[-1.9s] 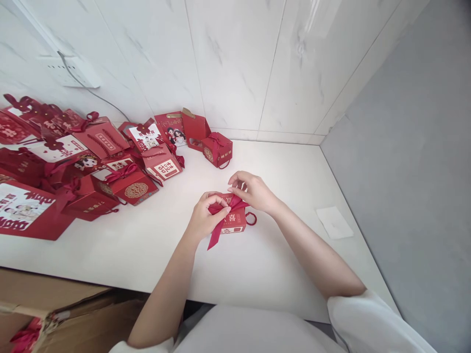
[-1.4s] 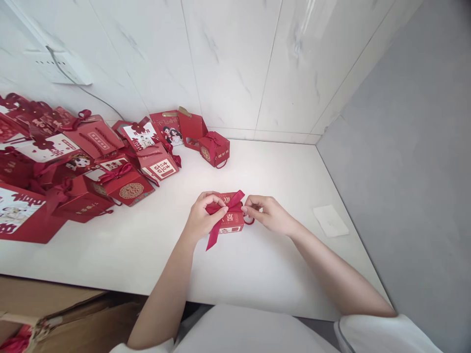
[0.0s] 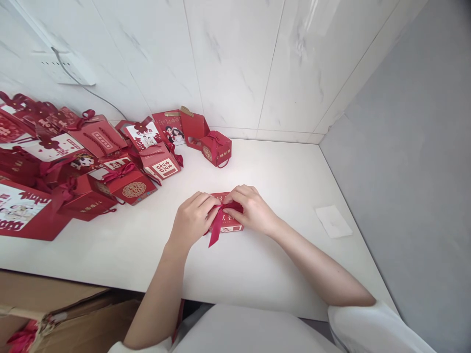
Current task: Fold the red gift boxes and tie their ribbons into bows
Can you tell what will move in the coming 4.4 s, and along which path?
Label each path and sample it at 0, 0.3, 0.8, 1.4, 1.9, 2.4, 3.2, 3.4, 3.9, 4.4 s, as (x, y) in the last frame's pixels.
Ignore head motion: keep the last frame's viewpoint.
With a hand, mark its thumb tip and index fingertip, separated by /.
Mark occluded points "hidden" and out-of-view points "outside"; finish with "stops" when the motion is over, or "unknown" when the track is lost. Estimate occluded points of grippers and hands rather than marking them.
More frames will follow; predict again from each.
left hand: (216, 207)/(219, 209) (212, 205)/(213, 209) (214, 208)/(217, 205) (219, 209)/(223, 206) (222, 201)/(225, 198) (220, 211)/(218, 212) stops
right hand: (227, 209)/(226, 207) (228, 209)/(229, 209) (232, 213)/(224, 212) (234, 214)/(226, 215) (237, 217)/(227, 214) (236, 216)/(227, 214) (236, 218)/(228, 215) (236, 218)/(228, 216) (231, 209)/(228, 208) (233, 210)/(232, 210)

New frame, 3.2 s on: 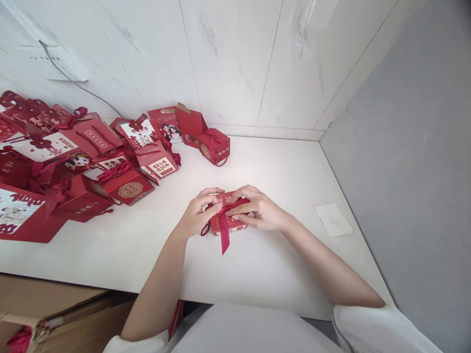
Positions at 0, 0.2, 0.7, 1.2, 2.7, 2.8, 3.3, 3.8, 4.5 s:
left hand: (223, 204)/(219, 214) (220, 203)/(216, 212) (220, 201)/(214, 212) (221, 203)/(217, 213) (231, 210)/(223, 214) (231, 211)/(222, 215) (231, 212)/(219, 215) (226, 215)/(216, 213) (226, 217)/(213, 216)
right hand: (235, 218)/(227, 216) (235, 218)/(227, 216) (230, 209)/(227, 208) (232, 211)/(231, 210) (223, 237)/(222, 244) (222, 239)/(221, 245) (214, 269)/(208, 264) (237, 192)/(233, 201) (235, 207)/(237, 206)

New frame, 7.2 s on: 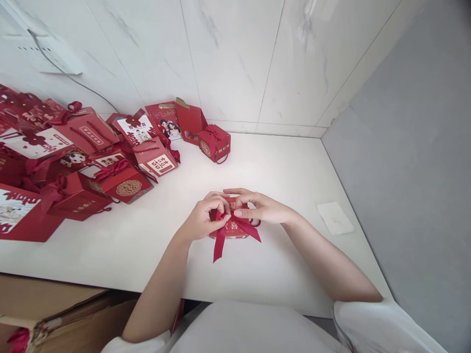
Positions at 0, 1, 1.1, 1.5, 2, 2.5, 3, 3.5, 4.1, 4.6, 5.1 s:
left hand: (228, 216)/(216, 219) (216, 201)/(216, 200) (218, 204)/(220, 196) (227, 211)/(228, 211) (219, 202)/(218, 204) (200, 205)/(201, 211) (229, 213)/(217, 226) (229, 212)/(222, 220) (235, 210)/(234, 201) (238, 210)/(236, 212) (218, 192)/(219, 192)
right hand: (235, 215)/(240, 220) (245, 199)/(242, 198) (247, 197)/(251, 202) (277, 235)/(288, 243) (301, 170)/(304, 187) (262, 200)/(263, 204) (251, 205)/(247, 211) (247, 206)/(251, 211) (247, 206)/(252, 212) (250, 204)/(255, 210) (251, 210)/(252, 214)

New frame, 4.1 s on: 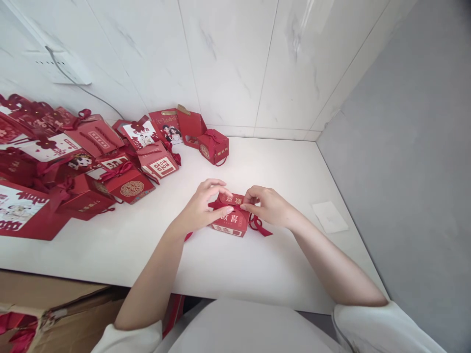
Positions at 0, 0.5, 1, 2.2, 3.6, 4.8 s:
small red gift box with ribbon: (231, 215) (232, 215) (231, 215) (233, 219) (234, 217) (237, 225)
left hand: (230, 207)/(230, 199) (234, 208)/(232, 210) (216, 191)/(216, 192) (238, 208)/(235, 209) (165, 199)/(176, 187) (239, 150)/(226, 171)
right hand: (243, 204)/(247, 209) (245, 202)/(250, 208) (246, 208)/(247, 211) (243, 200)/(241, 201) (259, 184)/(259, 187) (263, 158)/(258, 166)

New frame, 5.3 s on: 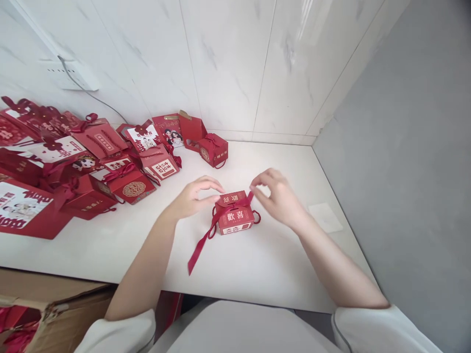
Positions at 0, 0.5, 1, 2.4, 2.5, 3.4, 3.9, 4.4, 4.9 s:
left hand: (219, 198)/(223, 194) (232, 211)/(236, 203) (232, 209)/(232, 205) (235, 203)/(237, 206) (235, 203)/(236, 207) (236, 211)/(240, 211) (231, 206)/(223, 207) (227, 196)/(226, 197) (215, 190)/(215, 175)
right hand: (254, 187)/(252, 188) (240, 205)/(239, 210) (243, 199)/(241, 201) (246, 208)/(245, 207) (248, 206)/(247, 207) (250, 212)/(245, 209) (248, 209)/(247, 207) (251, 194)/(253, 197) (266, 181)/(263, 178)

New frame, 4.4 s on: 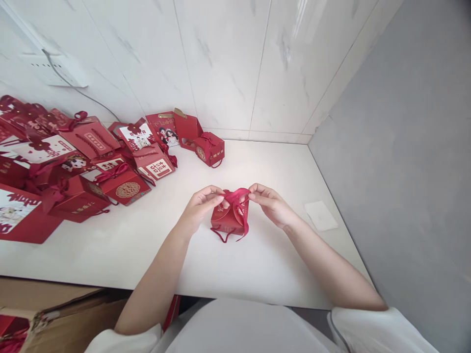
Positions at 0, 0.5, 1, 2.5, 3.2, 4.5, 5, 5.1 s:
left hand: (224, 197)/(223, 197) (212, 191)/(211, 175) (212, 146)/(216, 132) (240, 171)/(243, 172) (240, 172)/(237, 193) (248, 178)/(255, 177) (246, 195)/(248, 176) (241, 201)/(243, 182)
right hand: (248, 194)/(250, 198) (263, 181)/(260, 178) (267, 152)/(269, 153) (234, 184)/(244, 173) (238, 171)/(243, 176) (240, 167)/(242, 174) (250, 109)/(257, 125) (249, 100)/(254, 119)

